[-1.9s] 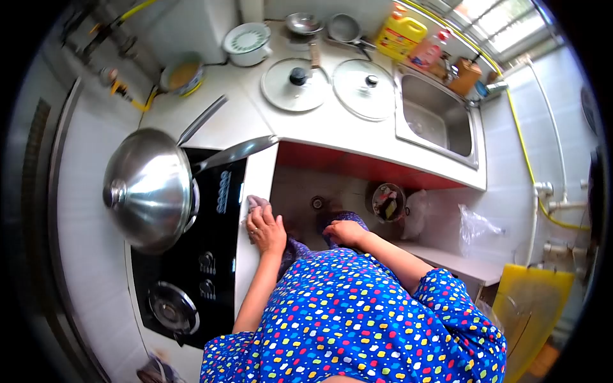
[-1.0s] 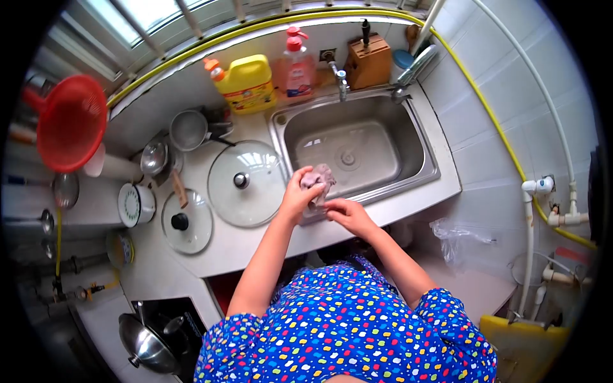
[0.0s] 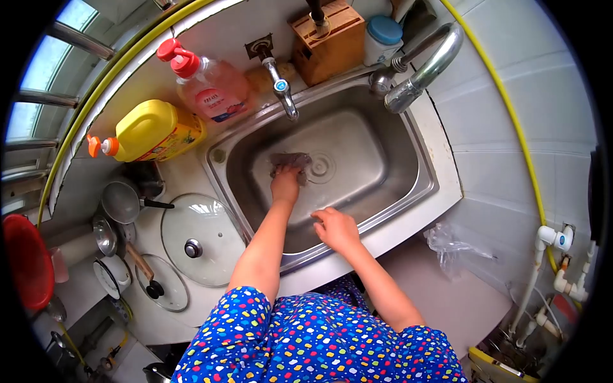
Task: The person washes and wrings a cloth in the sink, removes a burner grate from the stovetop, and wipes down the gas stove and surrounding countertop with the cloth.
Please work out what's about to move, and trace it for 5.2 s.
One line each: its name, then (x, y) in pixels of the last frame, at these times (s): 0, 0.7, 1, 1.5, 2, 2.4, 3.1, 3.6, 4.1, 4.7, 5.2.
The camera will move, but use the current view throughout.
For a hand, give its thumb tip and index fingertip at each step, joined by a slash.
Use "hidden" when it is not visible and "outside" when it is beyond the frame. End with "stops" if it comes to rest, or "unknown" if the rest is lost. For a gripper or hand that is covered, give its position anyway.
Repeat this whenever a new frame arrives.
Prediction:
pinkish-gray cleaning cloth: (291, 165) (300, 174) (309, 177) (311, 157) (324, 169) (318, 179) (304, 173) hidden hidden (247, 182) (247, 201)
left hand: (295, 176)/(298, 165) (277, 180)/(276, 167) (296, 182)/(298, 175) (276, 174)/(286, 169) (309, 194)/(310, 170) (326, 182)/(314, 171) (287, 172)/(269, 167) (312, 168)/(314, 179) (289, 177)/(302, 179) (242, 180)/(244, 154) (229, 209)/(240, 180)
right hand: (317, 220)/(316, 213) (319, 182)/(317, 164) (318, 183)/(312, 164) (350, 159)/(342, 153) (334, 165)/(343, 153) (320, 165)/(317, 168) (335, 165)/(328, 170) (322, 161)/(316, 172) (301, 172)/(303, 188) (248, 92)/(246, 84) (263, 194)/(260, 173)

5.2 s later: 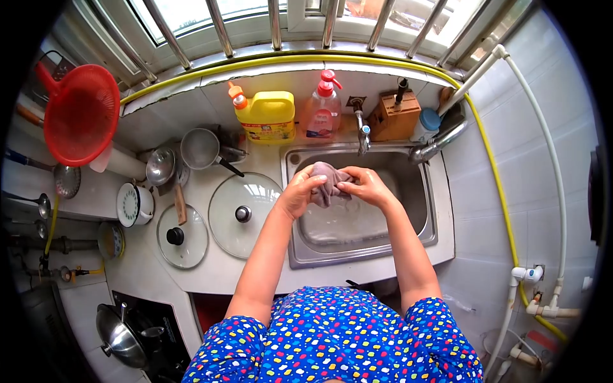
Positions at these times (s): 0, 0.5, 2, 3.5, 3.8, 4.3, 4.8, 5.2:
pinkish-gray cleaning cloth: (328, 183) (350, 196) (364, 225) hidden hidden hidden (383, 204) (325, 210)
left hand: (324, 177)/(330, 168) (349, 206)/(347, 180) (350, 209)/(348, 205) (350, 204)/(361, 191) (344, 208)/(348, 197) (347, 210)/(351, 194) (359, 259)/(360, 239) (234, 312)/(231, 301)
right hand: (338, 183)/(337, 174) (361, 197)/(356, 192) (351, 220)/(350, 226) (347, 226)/(351, 218) (346, 216)/(346, 211) (350, 214)/(351, 209) (380, 218)/(374, 210) (327, 216)/(323, 202)

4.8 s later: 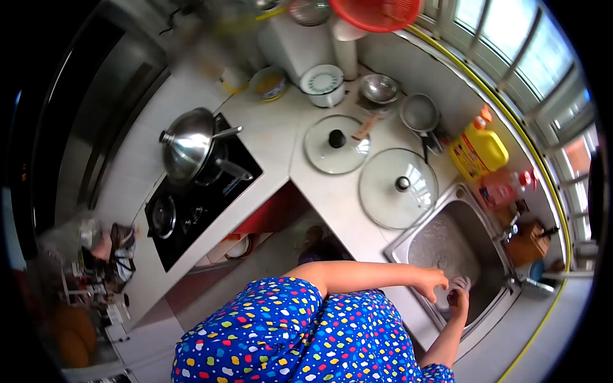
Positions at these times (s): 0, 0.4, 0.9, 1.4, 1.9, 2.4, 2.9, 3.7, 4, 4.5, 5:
pinkish-gray cleaning cloth: (461, 285) (444, 245) (230, 180) (217, 205) (179, 236) (165, 260) (163, 273) (169, 210) (182, 197) (195, 198) (210, 230)
steel wok with domed lid: (192, 146) (192, 146) (190, 147) (185, 154) (149, 192) (140, 216) (143, 214) stops
left hand: (425, 298)/(439, 288) (315, 233)/(321, 223) (219, 152)/(224, 155) (209, 161)/(214, 170) (167, 198)/(173, 206) (153, 226)/(157, 235) (151, 234)/(153, 242) (148, 238)/(142, 231) (185, 206)/(176, 195) (202, 204)/(196, 193) (209, 234)/(211, 233)
right hand: (450, 290)/(452, 282) (440, 250)/(449, 240) (235, 180)/(230, 165) (220, 206)/(213, 197) (183, 236)/(173, 229) (168, 260)/(160, 253) (168, 272)/(158, 264) (171, 225)/(169, 204) (181, 192)/(182, 186) (187, 197)/(194, 197) (208, 185)/(217, 182)

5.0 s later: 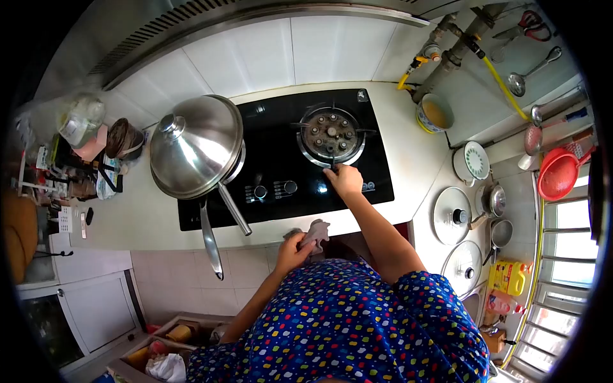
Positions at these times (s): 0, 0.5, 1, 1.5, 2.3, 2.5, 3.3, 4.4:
pinkish-gray cleaning cloth: (313, 236) (306, 242) (314, 240) (346, 200) (357, 190) (345, 207) (339, 178) (324, 182)
black ring burner grate: (331, 133) (338, 128) (384, 125) (412, 157) stops
left hand: (314, 242)/(310, 237) (307, 251)/(303, 243) (313, 247)/(310, 242) (335, 191)/(345, 192) (348, 200)/(356, 190) (327, 210)/(328, 202) (352, 191)/(333, 170) (338, 192)/(326, 170)
right hand: (326, 171)/(336, 174) (352, 147)/(360, 155) (412, 130)/(419, 139) (431, 182)/(435, 191) (375, 199)/(379, 184) (368, 207)/(369, 209) (365, 203)/(370, 183) (369, 207)/(369, 185)

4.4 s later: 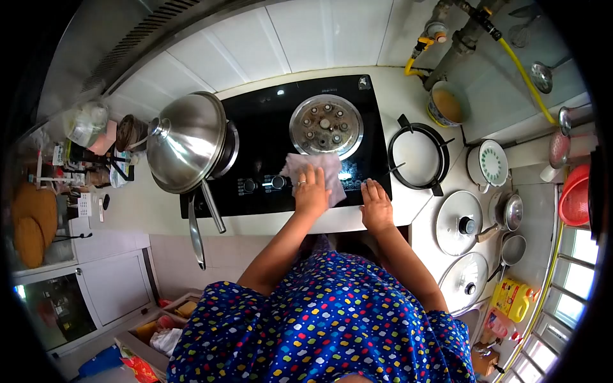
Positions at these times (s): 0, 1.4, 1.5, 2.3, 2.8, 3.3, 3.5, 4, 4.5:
pinkish-gray cleaning cloth: (314, 177) (323, 182) (321, 183) (345, 164) (291, 146) (290, 112) (297, 105) (343, 97) (325, 94)
left hand: (329, 188)/(316, 165) (346, 187)/(338, 164) (340, 194)/(332, 170) (357, 175)/(354, 148) (307, 150)/(300, 132) (294, 114)/(300, 105) (302, 107)/(308, 99) (340, 106)/(346, 100) (324, 96)/(329, 90)
right hand: (362, 207)/(364, 183) (387, 214)/(383, 199) (381, 210)/(378, 193) (370, 204)/(371, 183) (367, 202)/(371, 178) (359, 205)/(369, 184) (357, 205)/(368, 184) (362, 202)/(368, 185) (363, 201)/(368, 184)

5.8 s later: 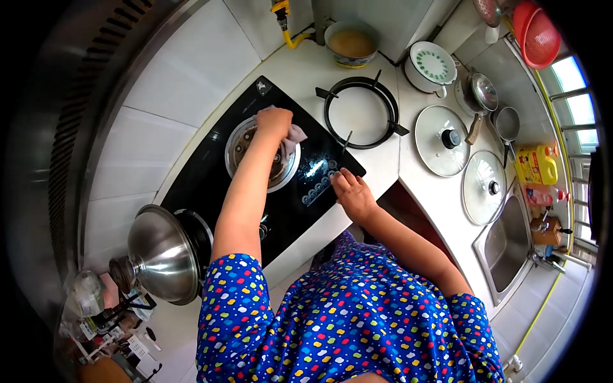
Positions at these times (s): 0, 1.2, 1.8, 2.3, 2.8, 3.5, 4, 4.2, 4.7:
pinkish-gray cleaning cloth: (289, 137) (232, 146) (227, 154) (233, 169) (229, 163) (263, 202) (263, 203) (282, 194) (286, 194)
left hand: (280, 128)/(281, 121) (229, 148)/(231, 145) (231, 158)/(229, 147) (230, 169)/(237, 158) (229, 167)/(234, 155) (272, 183)/(257, 174) (270, 190)/(259, 178) (294, 190)/(280, 173) (296, 188)/(283, 169)

